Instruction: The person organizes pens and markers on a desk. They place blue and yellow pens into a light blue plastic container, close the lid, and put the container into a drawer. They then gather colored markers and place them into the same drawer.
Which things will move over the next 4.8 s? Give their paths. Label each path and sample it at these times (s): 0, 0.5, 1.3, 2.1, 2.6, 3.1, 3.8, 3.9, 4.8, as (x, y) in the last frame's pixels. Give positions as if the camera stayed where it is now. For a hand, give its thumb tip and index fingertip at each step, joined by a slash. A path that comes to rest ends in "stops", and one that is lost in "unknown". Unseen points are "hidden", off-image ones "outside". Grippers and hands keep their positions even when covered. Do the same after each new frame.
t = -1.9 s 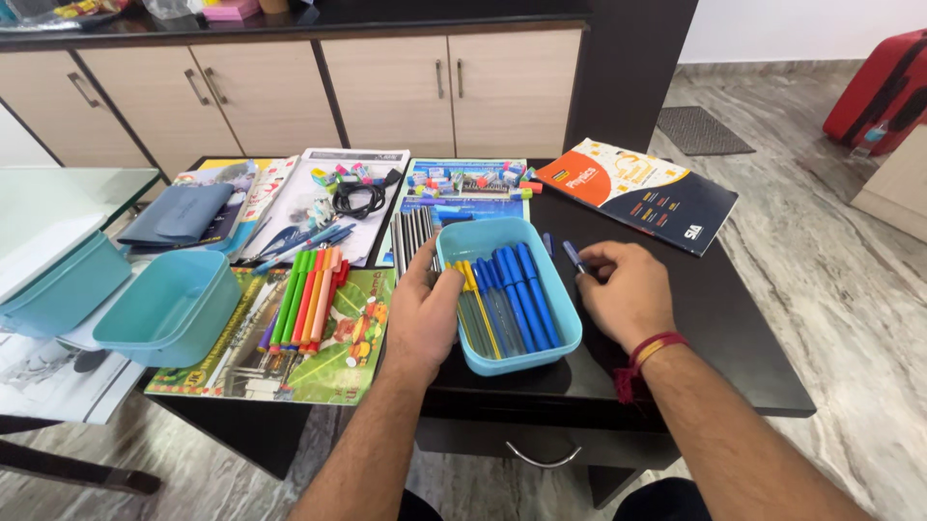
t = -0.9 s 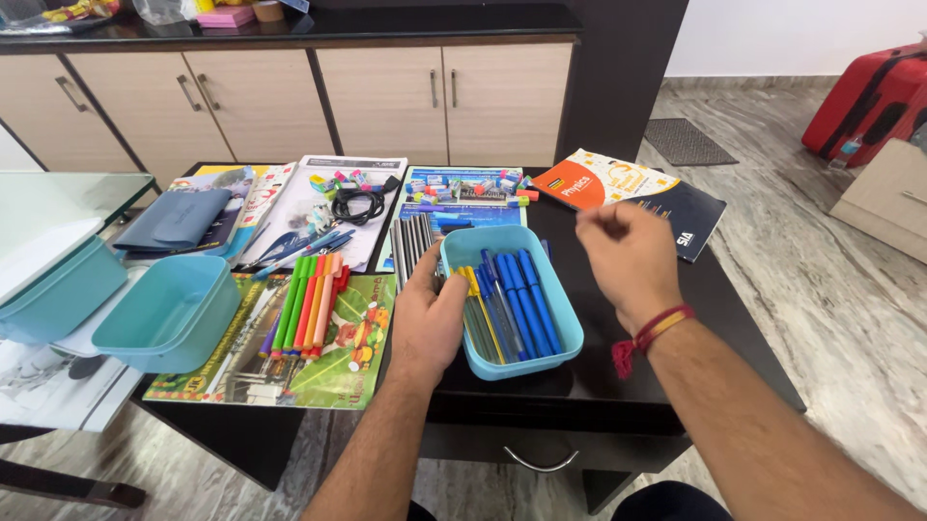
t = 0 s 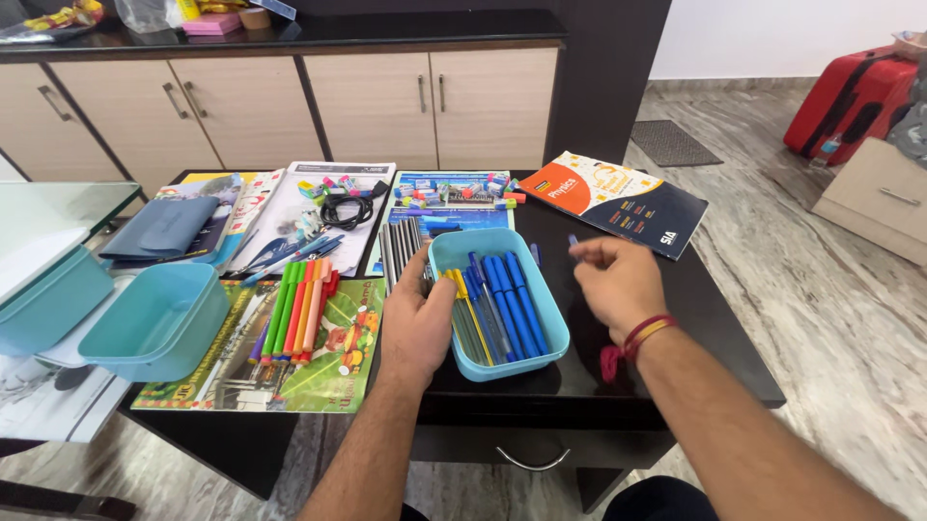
light blue plastic container: (497, 302) (500, 308) (498, 304) (500, 305) (496, 302) (497, 299) (500, 300) (499, 303) (416, 291)
clear pen with blue cap: (536, 256) (549, 258) (569, 260) hidden hidden hidden hidden hidden hidden
clear pen with blue cap: hidden hidden hidden hidden (545, 266) (564, 241) hidden hidden hidden
left hand: (447, 284)/(433, 249) (450, 285)/(435, 248) (448, 285)/(433, 247) (449, 285)/(436, 248) (445, 283)/(435, 243) (447, 280)/(430, 244) (449, 283)/(435, 244) (448, 279)/(435, 241) (361, 270)/(365, 236)
right hand: (576, 267)/(570, 247) (524, 246)/(518, 227) (571, 277)/(570, 252) (550, 229)/(551, 215) (544, 278)/(549, 257) (568, 253)/(563, 244) (576, 242)/(574, 240) (589, 249)/(585, 247) (534, 271)/(540, 273)

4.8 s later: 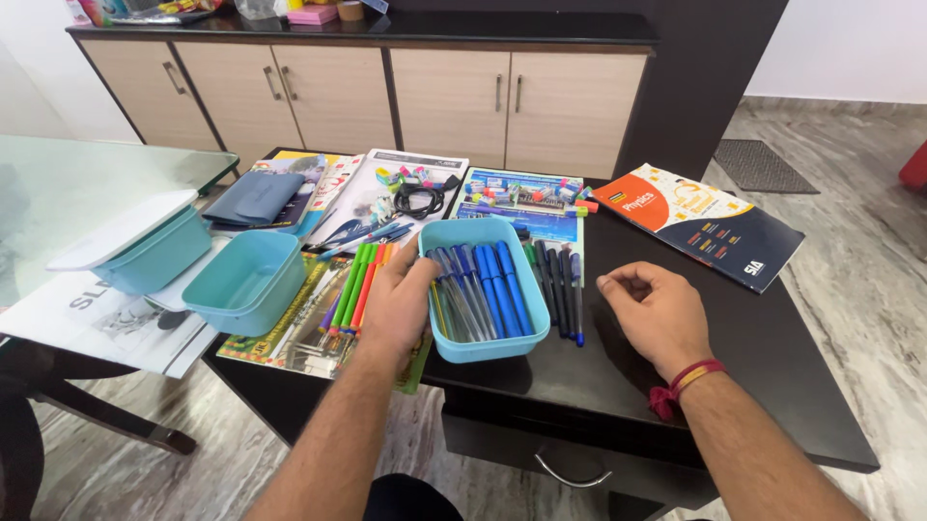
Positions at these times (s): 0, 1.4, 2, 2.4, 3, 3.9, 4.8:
clear pen with blue cap: (578, 298) (449, 284) hidden hidden hidden hidden hidden
black pen: (568, 292) (568, 292) (568, 292) (583, 274) (491, 247) hidden hidden
black pen: (556, 291) (556, 291) (556, 291) (556, 291) (559, 286) (564, 279) (519, 241)
right hand: (603, 283)/(608, 285) (463, 269)/(458, 267) (571, 285)/(578, 279) (580, 291)/(585, 273) (507, 266)/(507, 245) (571, 286)/(578, 270) (533, 268)/(530, 247)

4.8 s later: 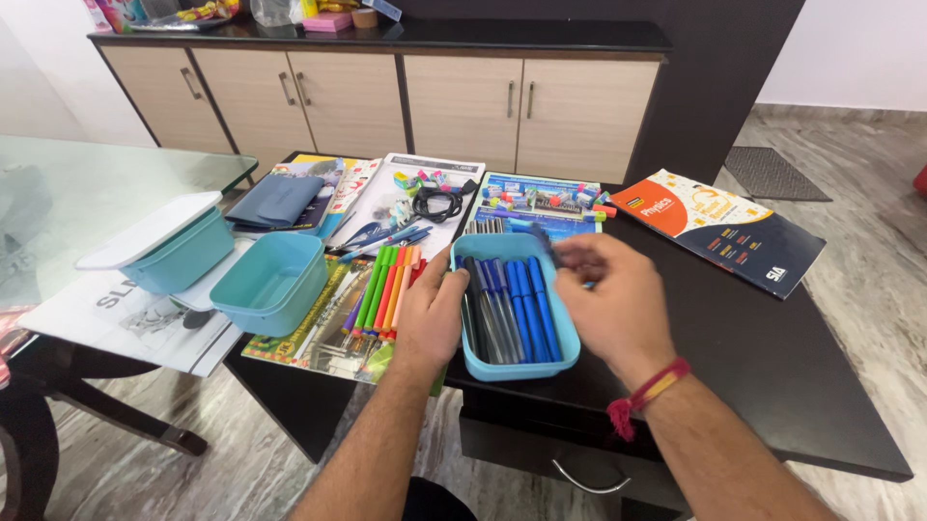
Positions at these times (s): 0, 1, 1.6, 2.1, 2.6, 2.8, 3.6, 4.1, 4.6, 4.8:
black pen: (567, 283) (567, 283) (577, 275) (509, 263) (494, 319) (494, 319) (494, 319) (494, 319) (494, 319) hidden
clear pen with green cap: hidden hidden hidden hidden hidden hidden (576, 288) (576, 284) (519, 277) (509, 294)
left hand: (460, 272)/(463, 246) (456, 268)/(459, 245) (457, 268)/(460, 249) (459, 268)/(463, 249) (457, 271)/(461, 251) (457, 268)/(461, 248) (438, 272)/(448, 255) (444, 273)/(450, 252) (455, 272)/(454, 252) (453, 274)/(454, 254)
right hand: (562, 273)/(559, 252) (599, 281)/(605, 280) (593, 297)/(597, 280) (525, 289)/(529, 269) (573, 242)/(569, 238) (609, 270)/(608, 265) (578, 304)/(578, 284) (595, 298)/(587, 283) (538, 307)/(528, 293) (506, 312)/(498, 303)

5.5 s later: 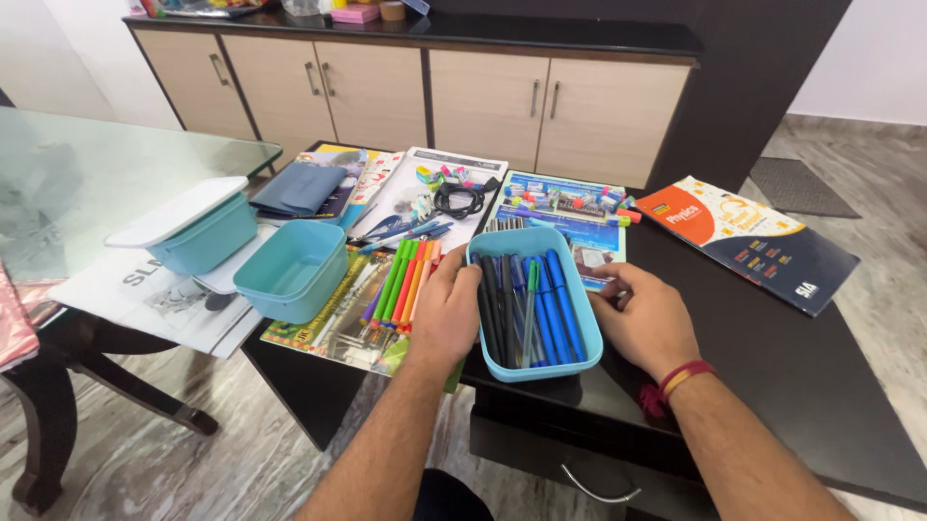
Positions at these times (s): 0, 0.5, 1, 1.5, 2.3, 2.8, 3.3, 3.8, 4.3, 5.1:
light blue plastic container: (533, 302) (534, 303) (535, 303) (533, 303) (523, 294) (527, 299) (548, 315) (615, 298) (624, 301) (624, 301)
clear pen with green cap: (595, 278) (601, 281) (598, 248) (518, 309) (518, 309) (518, 309) (518, 309) hidden hidden hidden
clear pen with green cap: hidden hidden hidden hidden hidden (588, 286) (658, 287) (665, 287) (675, 288) (672, 260)
clear pen with green cap: hidden hidden hidden hidden hidden (594, 284) (664, 283) (672, 284) (683, 284) (683, 285)
left hand: (471, 266)/(480, 245) (473, 268)/(479, 247) (476, 266)/(477, 246) (473, 267)/(471, 248) (460, 262)/(476, 246) (466, 265)/(475, 248) (494, 271)/(491, 255) (578, 245)/(561, 239) (530, 275)/(537, 263) (563, 278)/(550, 251)
right hand: (591, 302)/(600, 281) (611, 302)/(609, 279) (608, 266)/(615, 250) (578, 243)/(570, 243) (568, 301)/(572, 272) (592, 303)/(591, 295) (663, 306)/(677, 299) (675, 302)/(690, 302) (674, 303)/(690, 306) (634, 253)/(658, 261)

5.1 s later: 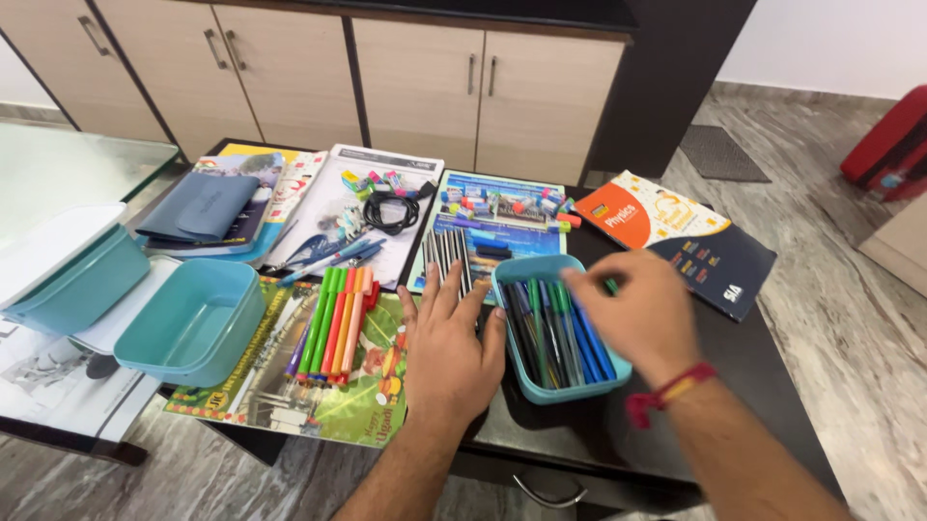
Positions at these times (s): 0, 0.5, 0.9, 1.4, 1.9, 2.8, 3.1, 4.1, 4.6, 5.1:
light blue plastic container: (559, 329) (559, 329) (559, 329) (559, 329) (559, 329) (600, 309) (657, 307) (649, 320) stops
white plastic lid: (52, 255) (52, 255) (52, 255) (52, 255) (52, 255) (52, 255) (52, 255) (47, 244) (53, 247) (296, 157)
clear pen with green cap: (619, 298) (620, 297) (614, 259) (569, 326) (569, 326) hidden hidden hidden hidden hidden
left hand: (498, 314)/(484, 283) (506, 310)/(486, 280) (498, 311)/(485, 284) (496, 314)/(485, 287) (488, 325)/(487, 299) (496, 325)/(492, 304) (504, 323)/(494, 306) (9, 285)/outside outside (208, 244)/(229, 167)
right hand: (570, 280)/(594, 285) (626, 317)/(634, 297) (624, 279)/(623, 269) (614, 279)/(614, 272) (616, 312)/(608, 310) (645, 300)/(636, 290) (696, 298)/(696, 293) (457, 263)/(458, 255) (449, 264)/(458, 251) (459, 264)/(456, 246)

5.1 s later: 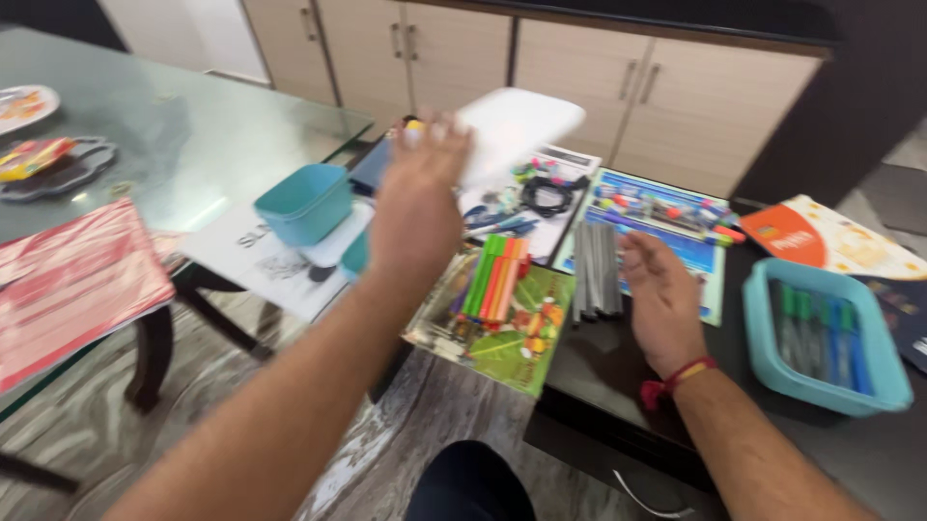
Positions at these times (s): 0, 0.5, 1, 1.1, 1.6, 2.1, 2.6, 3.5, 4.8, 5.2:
light blue plastic container: (826, 337) (826, 337) (826, 337) (826, 337) (826, 337) (826, 337) (826, 337) (834, 406) (820, 389) (837, 416)
white plastic lid: (507, 130) (900, 307) outside outside (878, 364) (831, 339) (846, 334) (858, 356) (833, 342) (854, 367)
left hand: (430, 191)/(463, 130) (824, 373)/(826, 311) (779, 330)/(759, 304) (775, 330)/(756, 306) (810, 349)/(777, 310) (810, 330)/(782, 281) (865, 323)/(805, 259) (824, 372)/(792, 294) (786, 344)/(768, 298) (779, 346)/(786, 320)
right hand: (629, 251)/(624, 235) outside outside outside (888, 350)/(891, 313) (868, 328)/(870, 301) (874, 327)/(873, 293) (917, 386)/(905, 371) (887, 366)/(889, 361) outside

